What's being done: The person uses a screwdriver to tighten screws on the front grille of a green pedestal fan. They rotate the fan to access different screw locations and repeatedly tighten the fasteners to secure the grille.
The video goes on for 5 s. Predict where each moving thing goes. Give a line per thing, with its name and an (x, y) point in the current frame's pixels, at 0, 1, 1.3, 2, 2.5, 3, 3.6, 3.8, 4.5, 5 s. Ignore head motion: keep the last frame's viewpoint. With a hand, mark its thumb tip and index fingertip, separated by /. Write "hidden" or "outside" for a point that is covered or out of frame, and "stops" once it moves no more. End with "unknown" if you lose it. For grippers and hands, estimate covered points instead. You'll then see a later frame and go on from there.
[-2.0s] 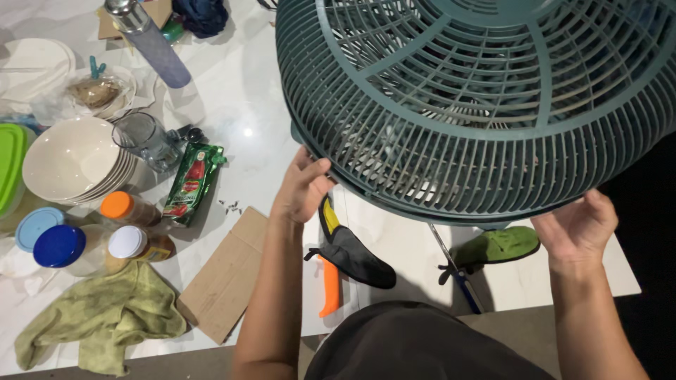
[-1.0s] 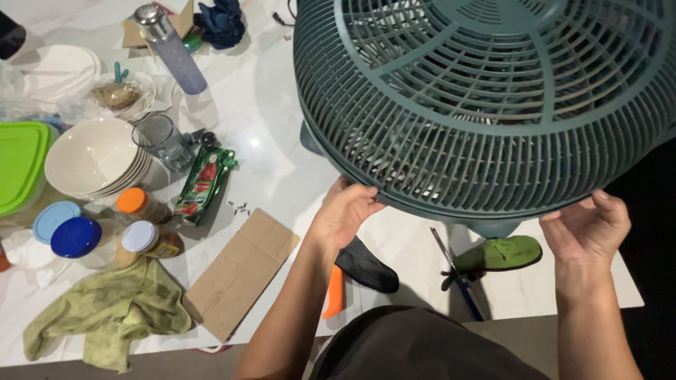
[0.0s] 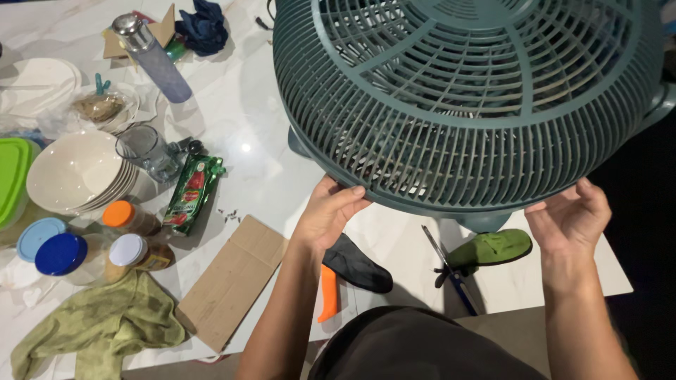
green electric fan: (468, 79) (422, 51) (416, 54) (417, 51) (419, 50) (417, 50) (418, 62) (425, 57) (431, 60) (423, 76)
left hand: (360, 188)/(362, 169) (311, 152)/(333, 137) (312, 133)/(332, 127) (311, 133)/(332, 130) (311, 137)/(329, 134) (302, 70)/(273, 61) (244, 45)/(279, 64) (246, 39)/(279, 56) (268, 29)/(289, 47) (275, 124)/(266, 40)
right hand: (578, 180)/(564, 164) (555, 175)/(534, 154) (565, 157)/(524, 152) (552, 152)/(539, 160) (570, 139)/(535, 136) (569, 139)/(534, 138) (610, 132)/(554, 117) (599, 128)/(550, 115) (598, 143)/(545, 128) (380, 226)/(374, 219)

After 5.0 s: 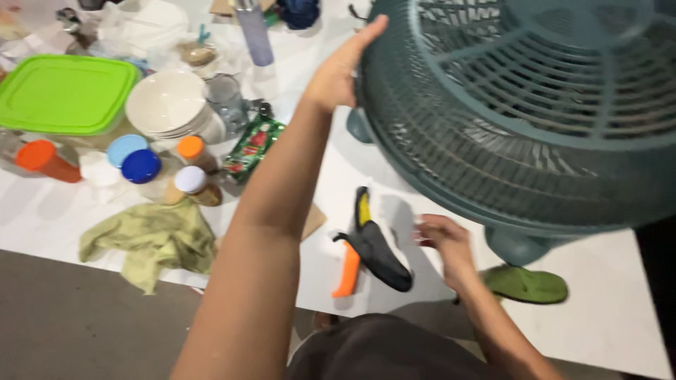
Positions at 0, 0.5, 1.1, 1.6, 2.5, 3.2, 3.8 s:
green electric fan: (533, 90) (461, 93) (522, 92) (552, 78) (550, 83) (542, 88) (537, 100)
left hand: (366, 105)/(382, 23) (388, 30)/(398, 61) (390, 33)/(411, 52) (397, 13)/(418, 42) stops
right hand: (430, 232)/(425, 223) (284, 182)/(284, 180) (340, 197)/(340, 196) (439, 191)/(430, 177) (426, 209)/(421, 185) (410, 202)/(403, 188) (423, 220)/(423, 185)

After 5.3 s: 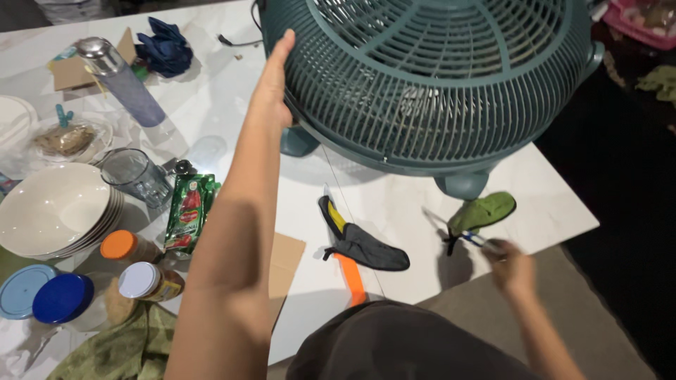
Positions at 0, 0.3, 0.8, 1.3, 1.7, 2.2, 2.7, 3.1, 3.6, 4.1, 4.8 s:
green electric fan: (433, 58) (436, 52) (438, 72) (432, 89) (429, 84) (434, 63) (435, 49) (432, 51) (431, 50) (436, 47) (437, 50)
blue and white screwdriver: (470, 236) (578, 183) (438, 197) (425, 224) (410, 238) stops
small metal screw: (384, 160) (384, 160) (384, 160) (384, 160) (384, 185) (384, 216) hidden hidden hidden hidden hidden
left hand: (289, 32)/(302, 51) (293, 28)/(301, 48) (291, 37)/(301, 57) (286, 44)/(306, 62) (289, 44)/(309, 64) (291, 31)/(310, 45) (298, 26)/(309, 45) (298, 27)/(310, 47) (296, 26)/(310, 45) (297, 27)/(305, 45) (298, 28)/(307, 49)
right hand: (481, 247)/(491, 241) (616, 164)/(633, 125) (480, 177)/(473, 150) (448, 226)/(451, 224) (357, 238)/(355, 232) (386, 209)/(390, 206) (402, 164)/(393, 159) (400, 167)/(387, 158) (412, 158)/(399, 151) (389, 165)/(393, 156) (404, 169)/(401, 170)

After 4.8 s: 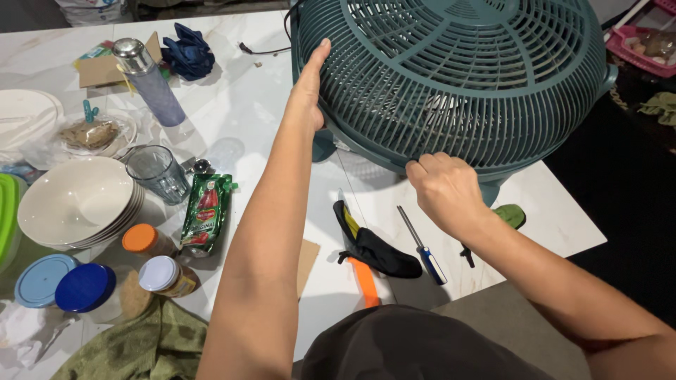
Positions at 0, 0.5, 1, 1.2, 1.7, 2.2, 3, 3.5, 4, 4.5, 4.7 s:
blue and white screwdriver: (423, 249) (423, 249) (423, 249) (423, 249) (423, 249) (421, 251) (494, 126) (455, 109) (448, 107) stops
right hand: (422, 178)/(419, 179) (420, 171)/(413, 164) (425, 177)/(421, 168) (418, 185)/(414, 165) (420, 194)/(411, 165) (434, 277)/(446, 266) (532, 106)/(543, 68) (480, 83)/(476, 48) (449, 80)/(456, 34) (483, 62)/(456, 30) (459, 67)/(479, 50)

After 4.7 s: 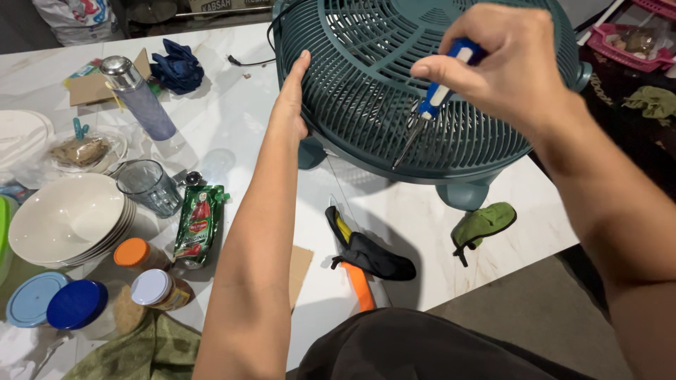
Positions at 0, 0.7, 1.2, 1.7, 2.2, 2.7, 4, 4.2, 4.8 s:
blue and white screwdriver: (429, 108) (420, 107) (419, 121) (408, 108) (425, 109) (416, 107) (427, 116) (425, 111) (435, 105)
left hand: (306, 53)/(312, 72) (304, 53)/(311, 74) (305, 53)/(321, 70) (305, 52)/(319, 75) (306, 55)/(315, 77) (304, 54)/(316, 72) (306, 55)/(315, 74) (304, 59)/(317, 77) (345, 128)/(361, 136)
right hand: (436, 70)/(455, 53) (431, 57)/(415, 20) (407, 73)/(405, 61) (405, 86)/(407, 41) (410, 53)/(425, 28) (415, 74)/(440, 43) (410, 91)/(435, 93) (400, 95)/(412, 55) (452, 58)/(419, 46)

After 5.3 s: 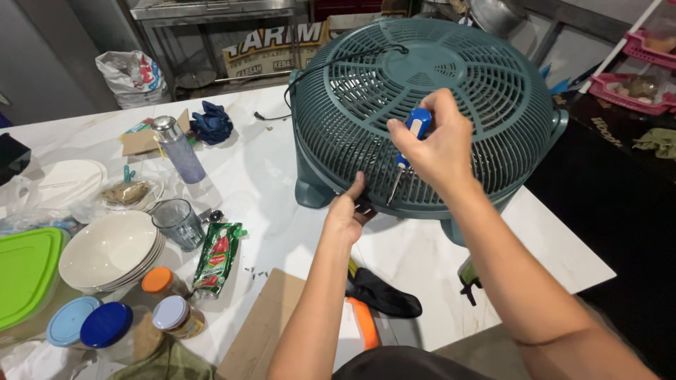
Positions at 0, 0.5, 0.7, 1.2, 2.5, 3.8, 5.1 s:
green electric fan: (423, 116) (424, 118) (421, 120) (423, 116) (420, 118) (410, 127) (410, 127)
blue and white screwdriver: (405, 156) (390, 162) (393, 168) (401, 155) (394, 156) (360, 264) (558, 187)
left hand: (360, 173)/(366, 178) (356, 171)/(363, 177) (355, 171)/(360, 180) (356, 169)/(364, 181) (372, 191)/(371, 189) (317, 261)/(312, 259) (504, 193)/(503, 190)
right hand: (395, 121)/(420, 113) (392, 121)/(373, 102) (392, 137)/(380, 123) (385, 114)/(403, 105) (376, 119)/(393, 112) (351, 279)/(356, 264) (564, 173)/(567, 162)

